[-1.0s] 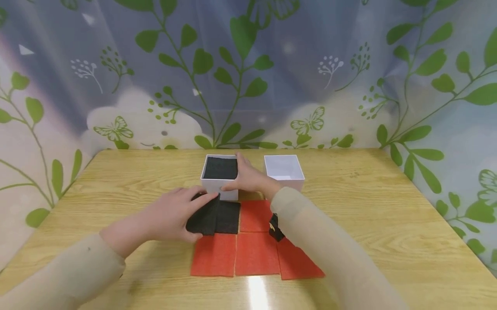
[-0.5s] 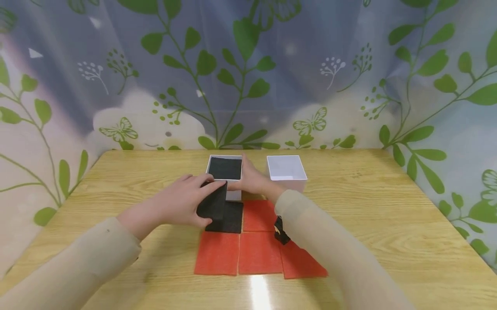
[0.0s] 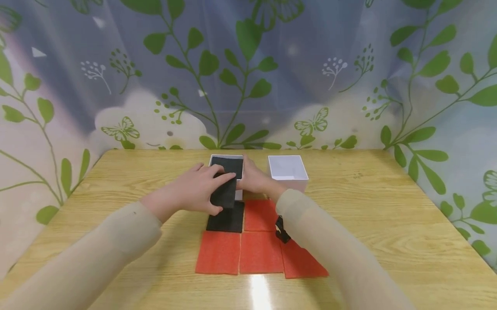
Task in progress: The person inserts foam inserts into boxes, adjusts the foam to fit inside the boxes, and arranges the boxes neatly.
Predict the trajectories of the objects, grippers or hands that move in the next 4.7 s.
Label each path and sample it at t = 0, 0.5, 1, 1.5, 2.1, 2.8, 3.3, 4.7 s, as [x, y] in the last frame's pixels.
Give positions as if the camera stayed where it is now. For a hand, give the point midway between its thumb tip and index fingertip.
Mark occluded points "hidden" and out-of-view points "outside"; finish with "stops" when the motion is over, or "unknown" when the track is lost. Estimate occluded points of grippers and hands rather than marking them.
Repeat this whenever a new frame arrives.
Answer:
black foam square: [221, 189] [225, 188] [224, 184] [225, 175] [224, 173] stops

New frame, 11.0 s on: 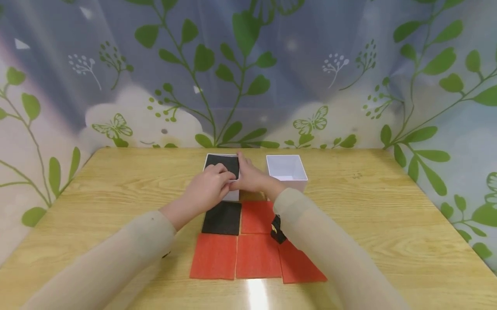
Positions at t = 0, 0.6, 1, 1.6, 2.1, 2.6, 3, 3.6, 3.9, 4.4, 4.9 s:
left hand: [233, 181] [214, 177] [212, 171] [213, 161] [222, 161] [229, 161] [235, 162] [213, 165] [213, 173] [219, 177] [233, 180]

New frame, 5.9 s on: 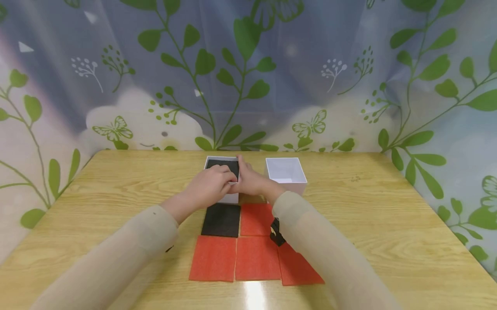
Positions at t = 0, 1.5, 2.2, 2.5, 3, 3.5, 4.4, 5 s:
black foam square: [221, 220] [221, 220] [221, 220] [221, 221] [220, 215] [215, 207] [213, 184] [219, 178]
left hand: [234, 182] [228, 214] [226, 220] [227, 221] [227, 219] [219, 206] [212, 190] [224, 187]

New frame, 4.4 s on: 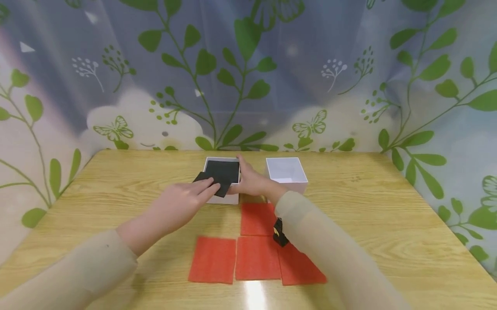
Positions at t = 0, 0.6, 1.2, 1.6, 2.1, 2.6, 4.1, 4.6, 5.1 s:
black foam square: [213, 183] [219, 178] [220, 175] [221, 173] stops
left hand: [213, 190] [224, 187] [226, 183] [227, 182] [225, 186] [220, 188] [221, 186] [222, 186] [214, 184]

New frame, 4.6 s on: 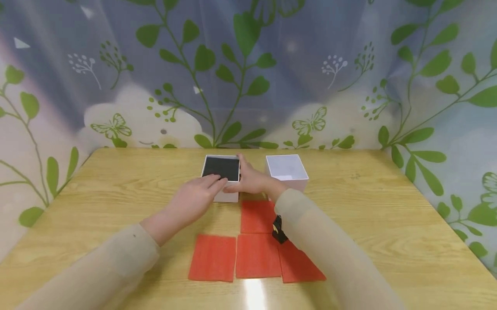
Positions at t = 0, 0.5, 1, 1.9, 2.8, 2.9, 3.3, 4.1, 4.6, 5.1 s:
left hand: [222, 184] [214, 182] [231, 185] [229, 182] [220, 167] [221, 167] [221, 165] [223, 166] [220, 168] [219, 171]

